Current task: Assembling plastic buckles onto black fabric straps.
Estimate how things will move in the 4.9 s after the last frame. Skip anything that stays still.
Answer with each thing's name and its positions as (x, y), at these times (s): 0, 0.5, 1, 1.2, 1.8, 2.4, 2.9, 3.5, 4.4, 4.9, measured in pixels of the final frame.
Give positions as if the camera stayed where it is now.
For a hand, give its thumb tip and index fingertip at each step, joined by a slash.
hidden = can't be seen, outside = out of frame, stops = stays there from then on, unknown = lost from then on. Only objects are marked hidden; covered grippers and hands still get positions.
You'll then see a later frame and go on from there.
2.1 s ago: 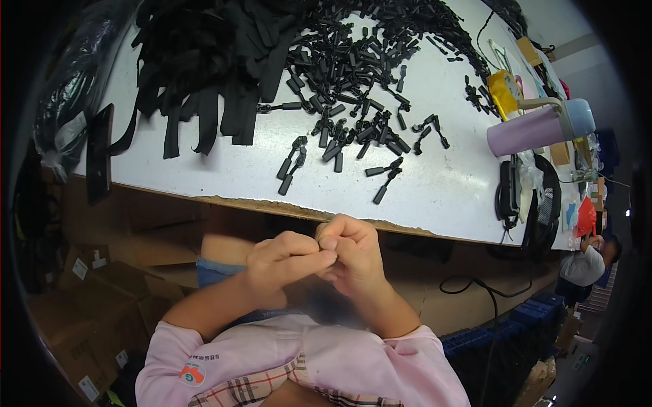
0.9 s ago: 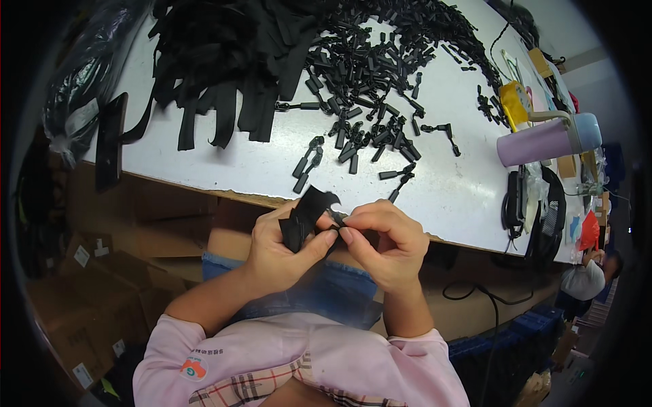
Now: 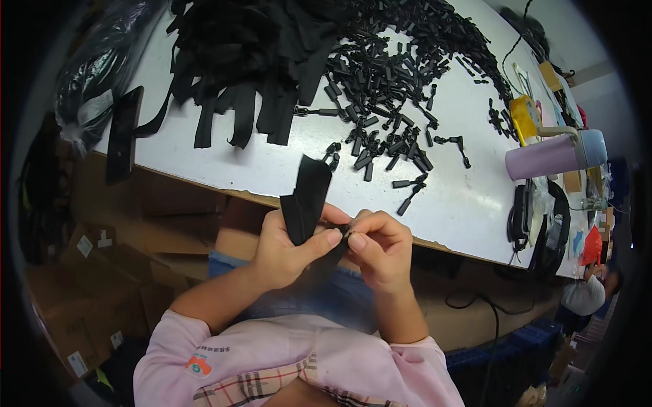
bunch of black fabric straps: (307, 203) (322, 214) (312, 210) (315, 216) (320, 235) (300, 215) (183, 157) (158, 79) outside (290, 33)
black plastic zipper slider: (345, 232) (342, 219) (339, 207) hidden hidden hidden hidden hidden hidden hidden
left hand: (336, 233)/(341, 216) (337, 237)/(343, 225) (336, 233)/(343, 218) (333, 235)/(340, 220) (337, 242)/(333, 233) (316, 235)/(318, 231) (200, 149)/(222, 144) (180, 67)/(202, 73) (341, 4)/(330, 10) outside
right hand: (355, 236)/(358, 232) (356, 236)/(355, 238) (347, 234)/(353, 228) (346, 240)/(347, 235) (342, 249)/(349, 238) (324, 246)/(333, 246) (300, 227)/(316, 210) (322, 54)/(323, 47) (520, 8)/outside outside

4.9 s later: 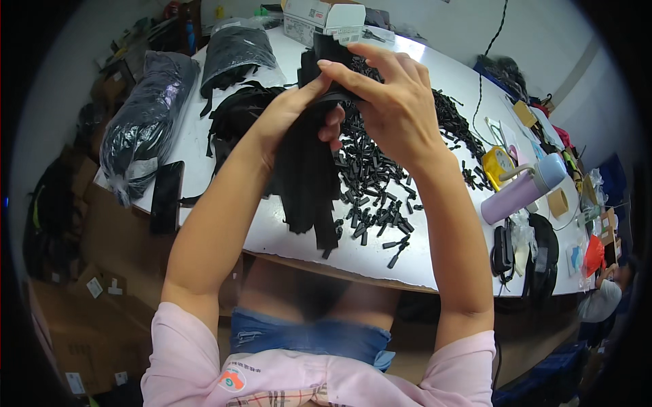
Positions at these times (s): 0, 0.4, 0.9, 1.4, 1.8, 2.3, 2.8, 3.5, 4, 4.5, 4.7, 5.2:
bunch of black fabric straps: (309, 153) (322, 211) (329, 261) (332, 262) (343, 270) (341, 269) (304, 241) (332, 256) (325, 259) (336, 269) (337, 266) (325, 249)
left hand: (330, 71)/(345, 99) (352, 212)/(351, 200) (339, 283)/(342, 275) (332, 273)/(339, 265) (343, 282)/(333, 267) (337, 280)/(333, 269) (310, 248)/(325, 262) (328, 274)/(332, 249) (319, 268)/(334, 251) (323, 274)/(323, 254) (325, 274)/(325, 255) (317, 252)/(335, 261)
right hand: (363, 91)/(331, 68) (377, 183)/(392, 136) (344, 268)/(332, 252) (356, 258)/(344, 237) (367, 266)/(348, 241) (346, 266)/(332, 248) (369, 275)/(350, 271) (322, 273)/(339, 246) (338, 273)/(346, 262) (325, 282)/(334, 247) (326, 265)/(323, 254) (342, 283)/(325, 284)

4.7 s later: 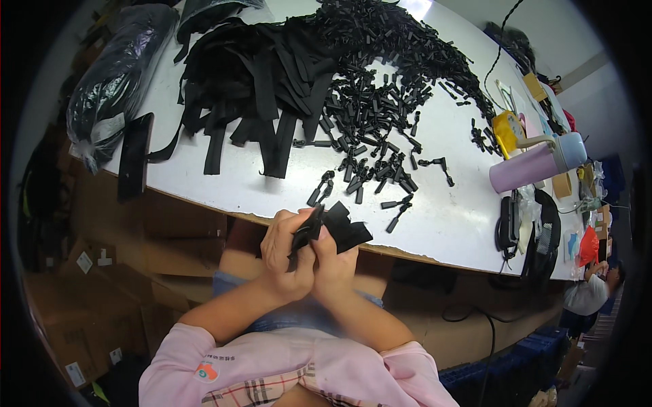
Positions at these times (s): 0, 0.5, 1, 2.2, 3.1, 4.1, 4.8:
bunch of black fabric straps: (326, 230) (311, 209) (319, 217) (299, 201) (305, 244) (296, 222) (314, 291)
left hand: (312, 239)/(311, 216) (300, 214)/(324, 223) (323, 255)/(333, 229) (288, 209)/(317, 213) (327, 285)/(330, 283) (323, 260)/(324, 252) (336, 274)/(341, 258)
right hand: (312, 229)/(309, 214) (331, 259)/(309, 257) (332, 197)/(320, 184) (313, 265)/(301, 250) (311, 229)/(300, 205) (341, 257)/(348, 246) (338, 259)/(335, 257)

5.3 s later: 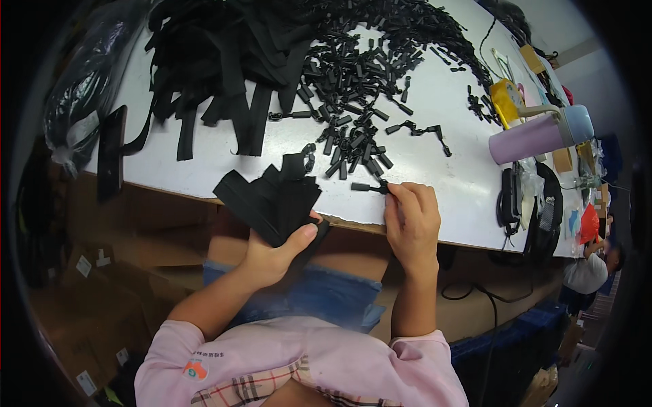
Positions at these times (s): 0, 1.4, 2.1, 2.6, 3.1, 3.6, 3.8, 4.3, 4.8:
bunch of black fabric straps: (275, 203) (277, 216) (274, 215) (278, 222) (280, 229) (283, 209) (273, 206) (302, 284) (287, 224)
black plastic zipper slider: (387, 190) (317, 206) hidden hidden hidden hidden hidden hidden hidden
black plastic zipper slider: (365, 187) (365, 187) (365, 187) (365, 187) (365, 187) (365, 187) (365, 187) (365, 187) (357, 207)
left hand: (311, 229)/(312, 215) (315, 236)/(320, 220) (315, 236)/(318, 217) (315, 240)/(316, 218) (315, 242)/(316, 224) (310, 240)/(314, 221) (305, 246)/(307, 216) (317, 267)/(326, 252) (322, 237)/(322, 218)
right hand: (394, 200)/(393, 188) (332, 237)/(335, 223) (324, 241)/(326, 237) (324, 239)/(321, 235) (320, 244)/(325, 234) (314, 232)/(315, 205) (318, 243)/(322, 228) (329, 243)/(325, 241) (368, 215)/(370, 206)

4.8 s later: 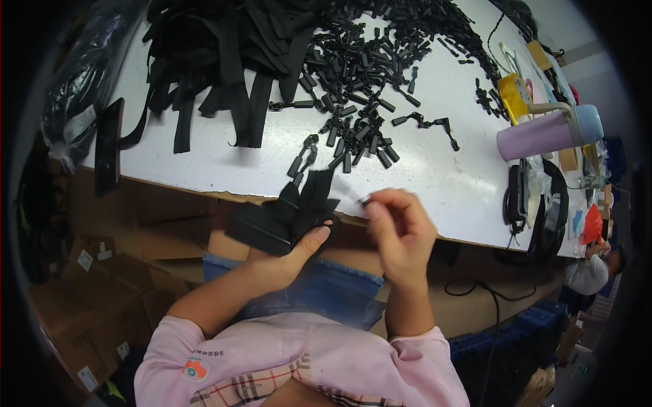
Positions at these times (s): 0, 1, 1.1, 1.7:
bunch of black fabric straps: (287, 219) (270, 206) (267, 202) (275, 203)
black plastic zipper slider: (362, 201) (327, 198) (328, 200) hidden
right hand: (372, 210)/(374, 201) (331, 231)/(335, 222) (332, 231)/(336, 222) (330, 226)/(329, 224)

